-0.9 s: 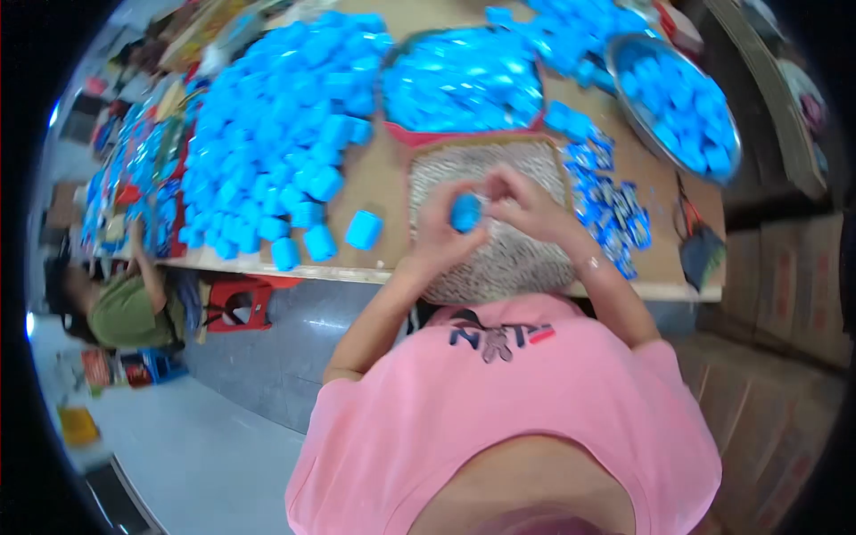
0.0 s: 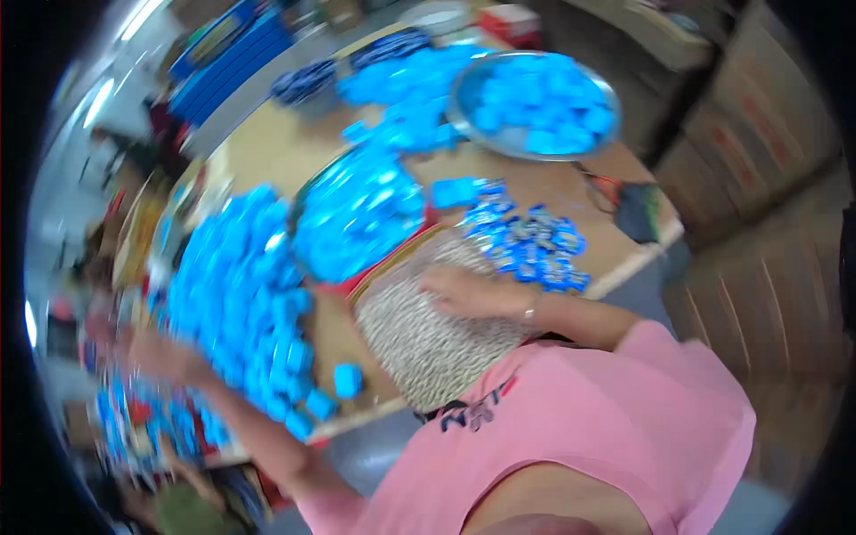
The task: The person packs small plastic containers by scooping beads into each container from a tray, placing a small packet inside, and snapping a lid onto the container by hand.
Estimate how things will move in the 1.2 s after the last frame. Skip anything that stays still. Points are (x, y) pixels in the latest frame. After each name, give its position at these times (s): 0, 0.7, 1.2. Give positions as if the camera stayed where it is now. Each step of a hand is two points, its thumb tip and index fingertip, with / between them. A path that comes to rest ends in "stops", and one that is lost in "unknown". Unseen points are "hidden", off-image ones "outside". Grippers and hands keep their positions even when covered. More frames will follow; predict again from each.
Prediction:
left hand: (177, 274)/(161, 262) (230, 229)/(213, 222) (165, 450)/(158, 456)
right hand: (437, 302)/(426, 291) (437, 305)/(429, 293) (494, 319)/(452, 176)

